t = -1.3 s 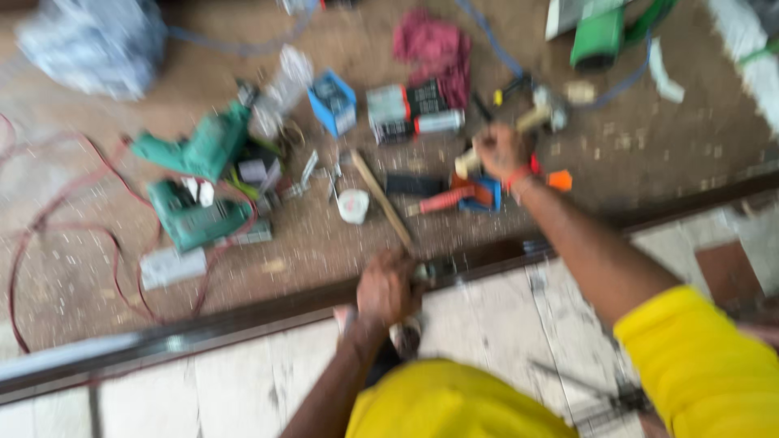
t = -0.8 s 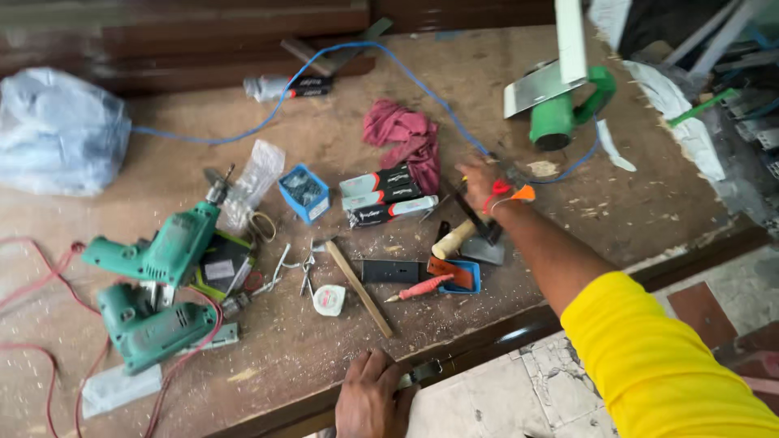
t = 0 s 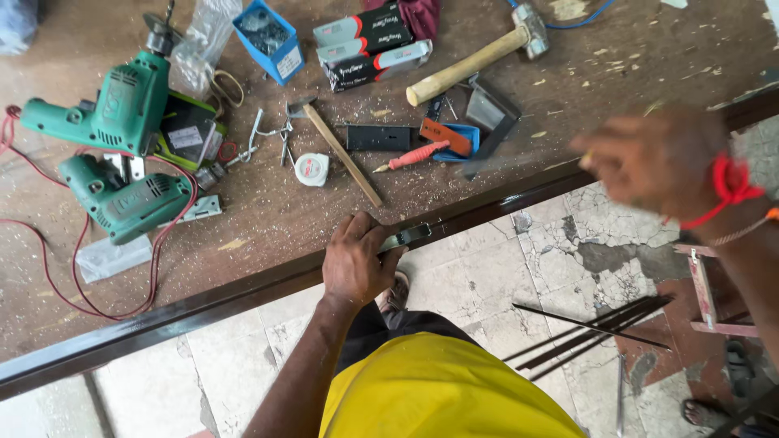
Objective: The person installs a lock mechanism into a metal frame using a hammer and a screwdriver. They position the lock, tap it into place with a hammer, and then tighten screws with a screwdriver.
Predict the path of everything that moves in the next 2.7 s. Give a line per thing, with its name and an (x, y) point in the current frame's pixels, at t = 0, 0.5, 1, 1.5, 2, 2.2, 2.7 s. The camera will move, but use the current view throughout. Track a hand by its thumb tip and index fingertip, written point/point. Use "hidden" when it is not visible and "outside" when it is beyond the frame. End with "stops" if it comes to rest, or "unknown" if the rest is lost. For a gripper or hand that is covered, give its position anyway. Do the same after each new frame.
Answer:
metal file with yellow-black handle: (572, 162) (462, 217) (442, 227) (417, 237) (394, 257) (416, 238) (498, 163)
right hand: (586, 155)/(574, 140) (498, 217)/(479, 209) (475, 215)/(457, 213) (447, 215)/(450, 216) (419, 230)/(427, 232) (465, 214)/(468, 211) (527, 177)/(527, 162)

